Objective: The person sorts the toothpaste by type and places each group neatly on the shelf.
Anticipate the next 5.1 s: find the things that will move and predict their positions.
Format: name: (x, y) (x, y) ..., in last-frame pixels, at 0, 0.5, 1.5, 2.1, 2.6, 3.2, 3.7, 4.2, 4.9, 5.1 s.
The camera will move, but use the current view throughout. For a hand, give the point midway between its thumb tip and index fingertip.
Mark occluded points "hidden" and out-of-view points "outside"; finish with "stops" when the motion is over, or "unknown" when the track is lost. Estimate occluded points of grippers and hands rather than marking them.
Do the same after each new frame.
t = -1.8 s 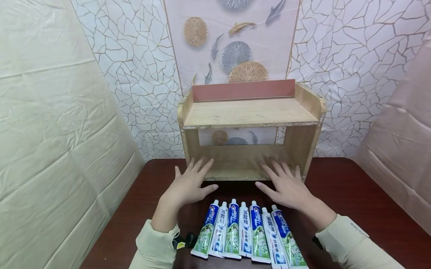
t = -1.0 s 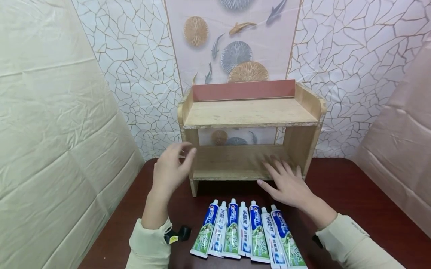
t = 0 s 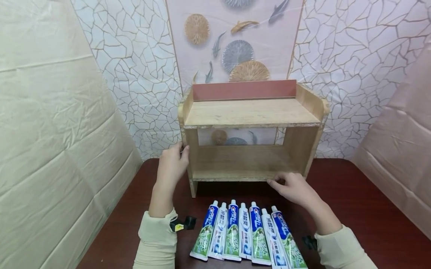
blue and green Crest toothpaste tube: (288, 238) (288, 238) (288, 238) (292, 242) (293, 243) (296, 241) (295, 234) (292, 226) (287, 215) (285, 212)
right hand: (273, 182) (279, 214) (286, 228) (289, 232) (290, 235) (291, 232) (291, 225) (290, 217) (288, 209) (286, 205)

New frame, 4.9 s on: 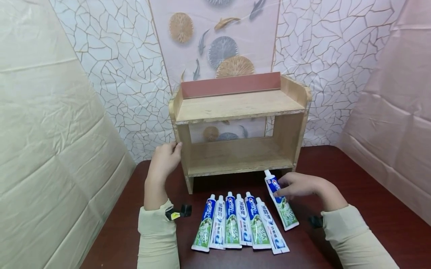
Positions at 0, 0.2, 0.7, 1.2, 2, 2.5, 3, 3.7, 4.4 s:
blue and green Crest toothpaste tube: (280, 200) (278, 197) (275, 188) (276, 186) (278, 169) (280, 156) (282, 152) (281, 150) (279, 147)
right hand: (280, 195) (278, 191) (275, 182) (276, 180) (278, 164) (281, 153) (282, 149) (281, 146) (280, 143)

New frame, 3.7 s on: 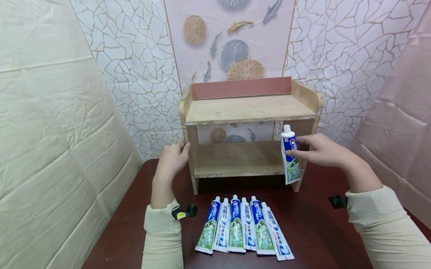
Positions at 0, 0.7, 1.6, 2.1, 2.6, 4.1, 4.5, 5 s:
blue and green Crest toothpaste tube: (290, 155) (289, 152) (288, 150) (288, 145) (287, 145) (288, 139) (287, 136) (286, 130)
right hand: (291, 151) (289, 148) (288, 147) (289, 143) (289, 142) (290, 136) (289, 134) (288, 128)

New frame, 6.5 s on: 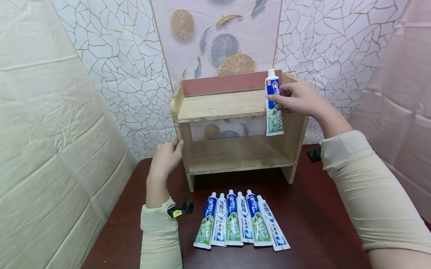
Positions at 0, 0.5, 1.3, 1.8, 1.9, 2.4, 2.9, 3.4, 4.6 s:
blue and green Crest toothpaste tube: (273, 103) (270, 103) (267, 98) stops
left hand: (188, 141) (187, 140) (188, 146) (187, 148) (187, 148) (188, 148) (187, 149) (187, 148) (189, 150)
right hand: (276, 100) (268, 97) (267, 92) (267, 92) (267, 92) (267, 94) (266, 95) (267, 95) (269, 94)

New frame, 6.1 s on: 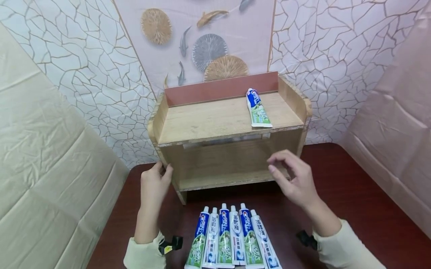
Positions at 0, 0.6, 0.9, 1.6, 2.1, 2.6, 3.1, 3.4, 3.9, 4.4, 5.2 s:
white toothpaste tube with blue lettering: (265, 241) (265, 241) (265, 241) (265, 241) (270, 239) (270, 238) (271, 230) (271, 228) (269, 226) (268, 222) (266, 215)
right hand: (273, 164) (262, 209) (264, 225) (266, 236) (269, 235) (268, 233) (268, 224) (266, 223) (265, 219) (264, 216) (265, 209)

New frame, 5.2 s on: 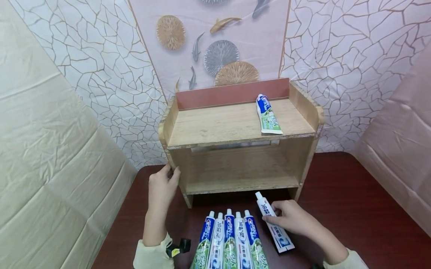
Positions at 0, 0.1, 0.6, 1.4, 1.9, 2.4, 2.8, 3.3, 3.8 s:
white toothpaste tube with blue lettering: (273, 223) (273, 221) (271, 213) (270, 203) (270, 200) (269, 197) (269, 195) (270, 190) (268, 186)
right hand: (272, 217) (273, 215) (271, 208) (269, 199) (269, 196) (268, 193) (269, 191) (269, 185) (268, 182)

